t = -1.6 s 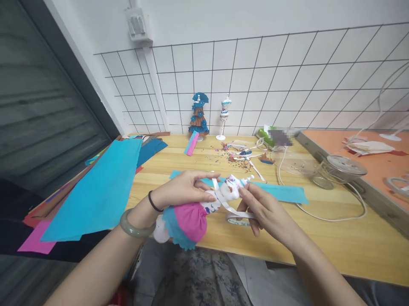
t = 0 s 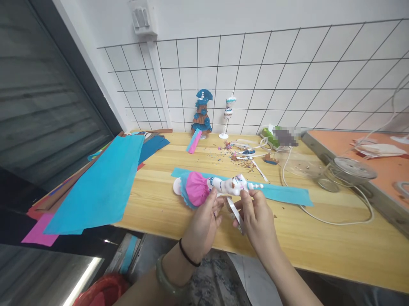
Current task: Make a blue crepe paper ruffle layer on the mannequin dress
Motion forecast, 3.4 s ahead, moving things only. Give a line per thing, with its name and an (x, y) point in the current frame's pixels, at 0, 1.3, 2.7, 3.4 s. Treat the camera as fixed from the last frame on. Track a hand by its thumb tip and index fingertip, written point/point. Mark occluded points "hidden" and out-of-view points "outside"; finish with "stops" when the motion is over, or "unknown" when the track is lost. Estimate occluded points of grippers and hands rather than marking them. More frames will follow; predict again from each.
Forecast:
mini mannequin with pink and blue skirt: (209, 185) (206, 182) (202, 185) (197, 183)
white tape roll: (237, 217) (223, 231) (224, 227) (220, 227)
left hand: (215, 188)/(231, 195) (224, 201)/(223, 206) (225, 198)/(223, 205) (216, 195)/(214, 201)
right hand: (240, 190)/(241, 199) (240, 189)/(236, 195) (237, 187)/(234, 197) (234, 189)/(228, 197)

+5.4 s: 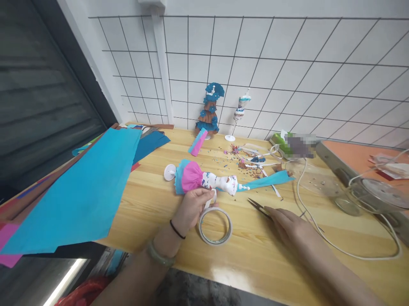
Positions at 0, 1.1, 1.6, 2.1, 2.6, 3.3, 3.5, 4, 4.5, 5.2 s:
mini mannequin with pink and blue skirt: (202, 179) (202, 179) (202, 179) (202, 179) (202, 179) (219, 175) (217, 171) (217, 168) (218, 168) (220, 168)
white tape roll: hidden (204, 229) (203, 229) (205, 233) (206, 229) (212, 241) (217, 241) (225, 227) (230, 219) (221, 269)
yellow-handled thread snips: (261, 208) (226, 193) (226, 195) (228, 194) (244, 212) (265, 239) stops
right hand: (275, 221)/(263, 212) (243, 201)/(233, 191) (247, 201)/(233, 193) (241, 202)/(234, 191) (257, 222)/(250, 209) (247, 199)/(245, 203) (249, 191)/(249, 194) (252, 179)/(247, 183) (248, 178)/(246, 185) (248, 174)/(246, 180)

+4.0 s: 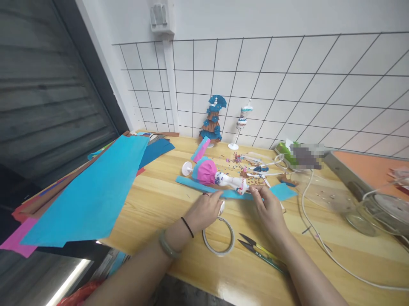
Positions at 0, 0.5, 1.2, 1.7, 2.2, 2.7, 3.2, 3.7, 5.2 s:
mini mannequin with pink and blue skirt: (215, 176) (216, 176) (219, 176) (218, 176) (221, 175) (221, 183) (203, 165) (203, 177) (233, 212)
white tape roll: (219, 235) (219, 228) (204, 277) (161, 171) (166, 173) stops
long blue crepe paper strip: (236, 195) (236, 195) (236, 195) (236, 195) (236, 195) (236, 195) (238, 205) (257, 184) (285, 187)
left hand: (223, 204)/(227, 198) (212, 205)/(217, 190) (202, 246)/(209, 226) (153, 171)/(151, 162) (201, 179)/(200, 174) (219, 190)/(227, 182) (205, 165)/(201, 142) (204, 166)/(188, 149) (237, 193)/(229, 175)
right hand: (252, 189)/(248, 192) (248, 188)/(247, 194) (249, 184)/(248, 190) (249, 184)/(246, 190) (256, 183)/(250, 191) (259, 185)/(251, 196) (241, 206)/(233, 194) (264, 187)/(261, 184) (258, 204)/(249, 189)

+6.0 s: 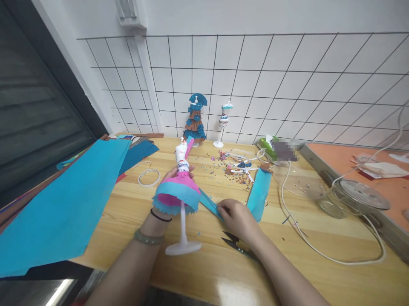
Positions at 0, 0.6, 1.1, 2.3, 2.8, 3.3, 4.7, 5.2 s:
mini mannequin with pink and blue skirt: (208, 194) (201, 180) (205, 186) stops
long blue crepe paper strip: (216, 209) (249, 192) (249, 192) (242, 198) (242, 198) (243, 198) (241, 200) (244, 198)
right hand: (221, 207)/(219, 212) (246, 184)/(246, 182) (245, 183)/(245, 186) (236, 189)/(238, 188) (236, 189)/(237, 188) (236, 189)/(238, 188) (236, 188)/(236, 190) (240, 185)/(239, 187)

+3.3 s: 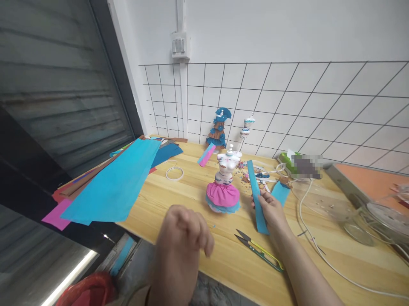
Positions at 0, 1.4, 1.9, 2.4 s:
mini mannequin with pink and blue skirt: (224, 184) (224, 184) (222, 185) (220, 175)
long blue crepe paper strip: (258, 204) (256, 205) (259, 203) (256, 194)

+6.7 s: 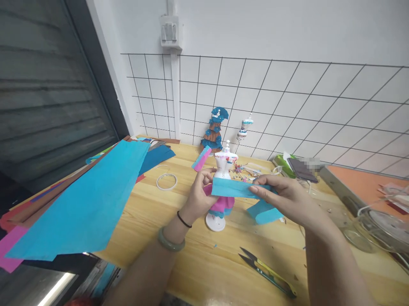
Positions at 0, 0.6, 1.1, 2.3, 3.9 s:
mini mannequin with pink and blue skirt: (221, 198) (219, 193) (213, 192) (192, 174) (186, 173)
long blue crepe paper strip: (251, 191) (249, 188) (244, 189) (244, 179) (233, 178)
left hand: (223, 191)/(215, 181) (207, 178)/(220, 182) (214, 181)/(215, 181) (189, 165)/(189, 165) (182, 164)/(181, 165)
right hand: (250, 187)/(254, 196) (250, 186)/(252, 190) (243, 186)/(244, 193) unknown

